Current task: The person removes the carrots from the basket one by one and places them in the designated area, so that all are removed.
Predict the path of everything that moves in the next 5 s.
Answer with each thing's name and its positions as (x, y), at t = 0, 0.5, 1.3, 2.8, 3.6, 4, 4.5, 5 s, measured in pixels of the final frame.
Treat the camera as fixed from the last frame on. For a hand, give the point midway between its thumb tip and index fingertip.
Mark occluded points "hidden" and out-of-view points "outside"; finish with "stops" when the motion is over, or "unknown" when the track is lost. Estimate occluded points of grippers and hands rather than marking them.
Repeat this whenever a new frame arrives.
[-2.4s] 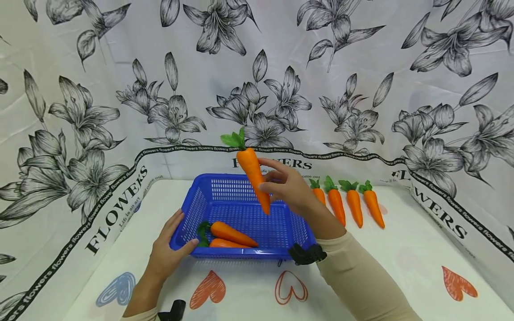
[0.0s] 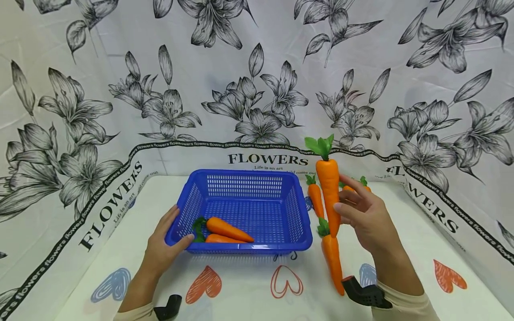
orange toy carrot with green leaves: (330, 192) (349, 194) (368, 200) (372, 228) (366, 241) (361, 246) (356, 251) (354, 253)
right hand: (332, 189) (352, 192) (371, 198) (372, 227) (365, 237) (360, 242) (355, 247) (353, 252)

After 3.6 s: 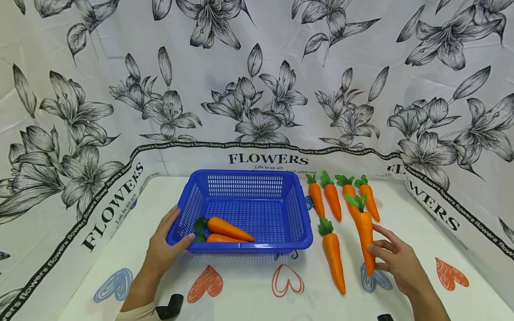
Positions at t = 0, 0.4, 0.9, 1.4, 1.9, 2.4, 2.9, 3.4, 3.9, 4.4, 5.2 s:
orange toy carrot with green leaves: (365, 239) (361, 245) (356, 249) (354, 252) (354, 252) (353, 253) stops
right hand: (366, 235) (361, 241) (356, 246) (353, 251) (352, 252) (353, 253) (364, 244) (373, 235) (376, 226) (369, 211) (345, 191)

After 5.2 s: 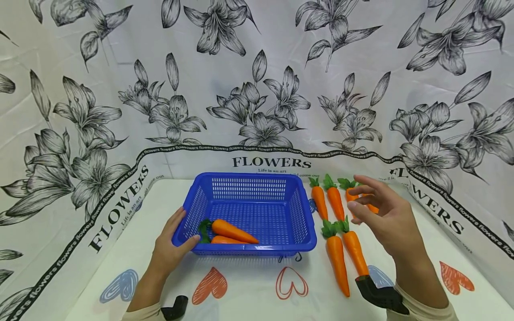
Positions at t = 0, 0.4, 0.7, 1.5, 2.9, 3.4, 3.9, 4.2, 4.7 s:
right hand: (348, 192) (328, 182) (312, 178) (275, 168) (237, 176) (228, 185) (222, 208) (223, 218) (223, 227)

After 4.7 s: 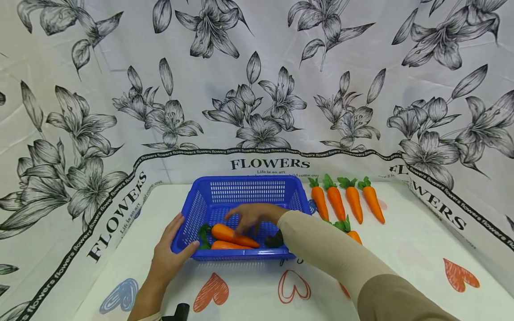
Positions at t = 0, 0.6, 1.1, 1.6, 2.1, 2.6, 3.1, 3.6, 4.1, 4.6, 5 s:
orange toy carrot with green leaves: (231, 235) (234, 238) (233, 219) (237, 200) (247, 186) (263, 183) (278, 185) (295, 187) (316, 188) (337, 193) (355, 199)
right hand: (222, 231) (225, 238) (224, 218) (229, 197) (242, 182) (259, 178) (273, 179) (291, 180) (314, 182) (336, 188) (355, 194)

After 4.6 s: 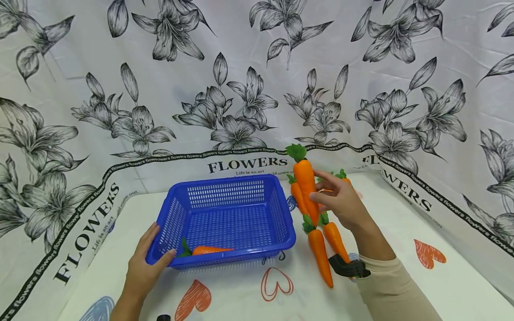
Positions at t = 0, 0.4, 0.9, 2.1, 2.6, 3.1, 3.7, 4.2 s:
orange toy carrot with green leaves: (308, 188) (326, 191) (340, 202) (360, 227) (360, 237) (360, 241) (359, 244) (357, 240)
right hand: (307, 183) (325, 187) (339, 197) (355, 221) (355, 233) (355, 239) (354, 241) (358, 237)

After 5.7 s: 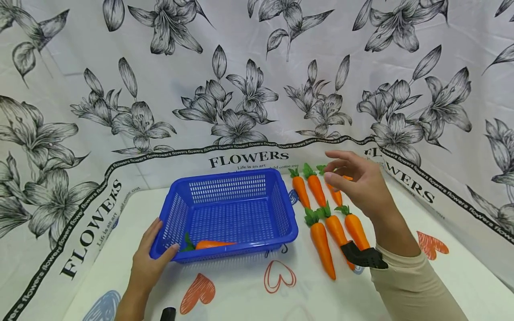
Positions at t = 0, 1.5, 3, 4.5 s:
right hand: (322, 166) (216, 173) (195, 220) (208, 251)

